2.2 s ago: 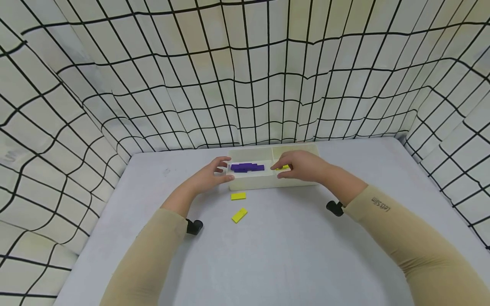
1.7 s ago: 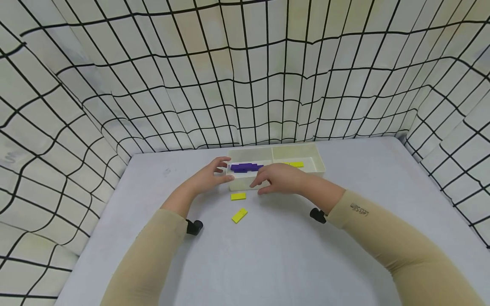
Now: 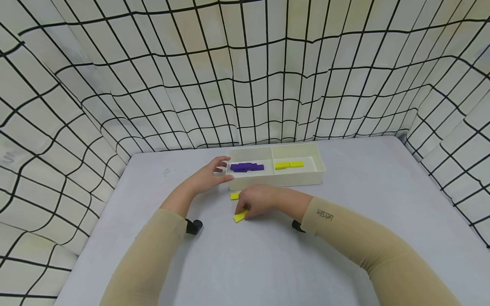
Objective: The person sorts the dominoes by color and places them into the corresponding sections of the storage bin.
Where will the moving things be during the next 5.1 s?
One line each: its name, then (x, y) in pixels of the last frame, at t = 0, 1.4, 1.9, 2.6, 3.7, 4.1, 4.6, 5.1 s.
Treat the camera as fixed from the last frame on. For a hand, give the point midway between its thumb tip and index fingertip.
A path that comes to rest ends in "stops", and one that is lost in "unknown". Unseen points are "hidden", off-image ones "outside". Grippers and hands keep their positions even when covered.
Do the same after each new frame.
yellow domino: (241, 216) (285, 175) (294, 163) (292, 163) (291, 163) hidden hidden hidden
right hand: (231, 217) (275, 177) (284, 165) (283, 164) (282, 164) (280, 162) (277, 162) (274, 167)

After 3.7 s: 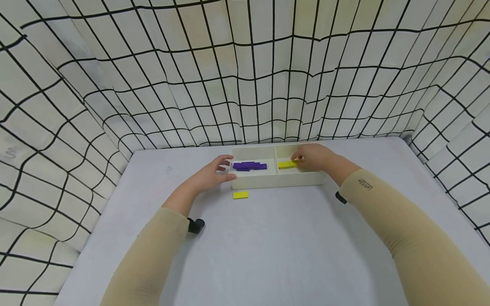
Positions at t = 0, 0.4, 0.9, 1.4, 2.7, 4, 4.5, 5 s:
yellow domino: (240, 195) (240, 195) (240, 195) (240, 195) (240, 195) (241, 195) (247, 205) (248, 204)
right hand: (285, 163) (283, 162) (281, 162) (277, 167) (245, 197) (236, 203) (242, 208) (239, 207)

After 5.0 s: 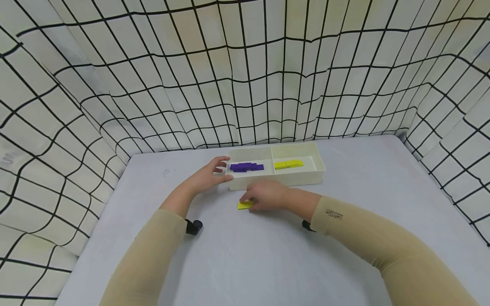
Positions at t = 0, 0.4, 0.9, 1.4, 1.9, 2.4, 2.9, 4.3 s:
yellow domino: (245, 205) (245, 205) (246, 207) (254, 206) (266, 194) (282, 177) (287, 166) (283, 163)
right hand: (236, 208) (234, 207) (236, 208) (244, 206) (256, 197) (271, 179) (276, 168) (273, 164)

